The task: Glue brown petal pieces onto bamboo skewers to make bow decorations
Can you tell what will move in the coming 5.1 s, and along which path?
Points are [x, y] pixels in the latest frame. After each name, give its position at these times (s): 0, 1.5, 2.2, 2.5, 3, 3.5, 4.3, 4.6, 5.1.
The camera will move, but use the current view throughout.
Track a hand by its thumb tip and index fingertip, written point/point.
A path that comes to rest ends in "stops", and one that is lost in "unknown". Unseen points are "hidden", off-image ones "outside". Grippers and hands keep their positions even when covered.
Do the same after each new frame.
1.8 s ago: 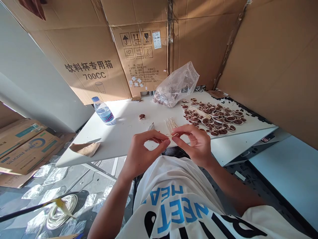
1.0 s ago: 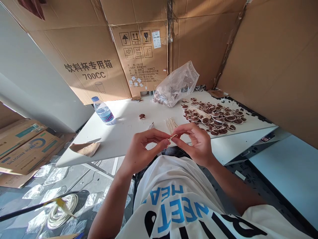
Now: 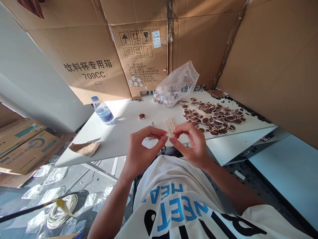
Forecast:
cream string bow: [169, 136] [170, 137] [170, 138] [171, 138] [170, 138] [170, 142] [122, 120] [126, 121] [137, 126]
left hand: [168, 137]/[167, 136] [169, 139]/[170, 139] [173, 140]/[171, 138] [173, 142]/[170, 142] [172, 141]/[169, 141] [171, 140]/[167, 141] [122, 119]/[121, 120] [125, 120]/[124, 121] [137, 126]/[137, 126]
right hand: [171, 139]/[174, 133] [173, 138]/[170, 139] [172, 138]/[167, 140] [174, 137]/[171, 142] [170, 140]/[169, 149] [170, 145]/[174, 156] [136, 119]/[136, 117] [137, 119]/[138, 118] [135, 118]/[143, 115]

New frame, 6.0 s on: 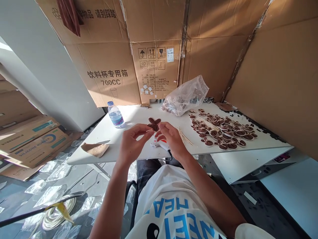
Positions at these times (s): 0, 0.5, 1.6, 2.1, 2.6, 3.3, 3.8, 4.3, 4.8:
cream string bow: [153, 131] [146, 130] [153, 134] [153, 133] [153, 134] [153, 134] [153, 134] [147, 131] [151, 135]
brown petal piece: [154, 124] [146, 123] [152, 127] [152, 126] [153, 127] [153, 127] [153, 127] [146, 124] [152, 128]
white hot glue gun: [159, 143] [158, 140] [173, 139] [174, 140] [174, 140] [175, 140] [175, 141] [175, 139] [154, 141]
left hand: [155, 131]/[153, 131] [148, 130]/[147, 130] [155, 134]/[153, 133] [155, 133]/[153, 133] [156, 133]/[153, 133] [156, 134]/[153, 134] [155, 133]/[153, 134] [151, 131]/[148, 133] [153, 135]/[151, 136]
right hand: [157, 127]/[155, 128] [161, 144]/[160, 144] [171, 145]/[165, 153] [172, 146]/[167, 155] [172, 146]/[168, 155] [173, 146]/[170, 157] [172, 146]/[169, 156] [172, 142]/[167, 152] [158, 145]/[154, 141]

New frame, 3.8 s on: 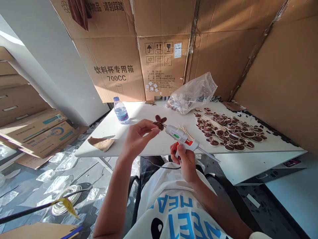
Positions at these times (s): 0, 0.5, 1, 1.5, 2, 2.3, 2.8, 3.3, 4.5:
cream string bow: [159, 130] [154, 127] [158, 131] [160, 130] [167, 135] [171, 136] stops
brown petal piece: [160, 123] [155, 120] [161, 123] [163, 122] [170, 126] [173, 127] [175, 127] [176, 128] [172, 132]
white hot glue gun: [181, 138] [181, 136] [158, 138] [158, 139] stops
left hand: [162, 130]/[159, 130] [157, 127]/[155, 129] [160, 131]/[158, 132] [162, 130]/[160, 131] [169, 134]/[167, 135] [173, 137]/[171, 137] [173, 137]/[172, 137] [173, 138]/[170, 137] [173, 136]/[164, 130]
right hand: [179, 144]/[174, 153] [178, 139]/[172, 149] [162, 142]/[158, 137] [158, 144]/[156, 135] [174, 130]/[171, 131] [173, 135]/[173, 131] [176, 132]/[177, 132] [177, 132]/[179, 132] [175, 139]/[173, 133]

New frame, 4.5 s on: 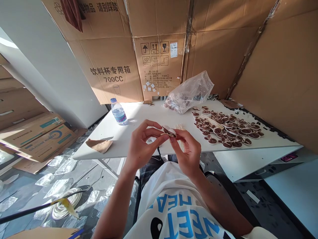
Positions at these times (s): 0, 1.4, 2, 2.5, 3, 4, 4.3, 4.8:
brown petal piece: [168, 131] [171, 133] [171, 134] [170, 135] [174, 132] stops
left hand: [170, 136]/[160, 130] [174, 138]/[164, 134] [168, 132]/[165, 130] [172, 136]/[171, 134] [171, 134]/[170, 133] [171, 136]/[170, 139] stops
right hand: [172, 139]/[170, 132] [175, 138]/[172, 136] [176, 136]/[173, 133] [175, 138]/[172, 135] [176, 139]/[177, 134] [176, 139]/[179, 136] [176, 139]/[177, 136] [176, 139]/[175, 135]

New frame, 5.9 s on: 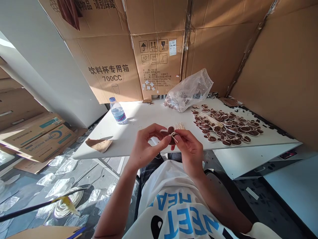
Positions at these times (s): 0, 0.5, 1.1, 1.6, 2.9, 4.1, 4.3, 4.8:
left hand: [174, 137]/[170, 135] [170, 136]/[169, 136] [173, 137]/[170, 135] [169, 137]/[165, 141] [165, 138]/[166, 138] [166, 134]/[165, 137] [166, 134]/[166, 136] [169, 136]/[169, 136]

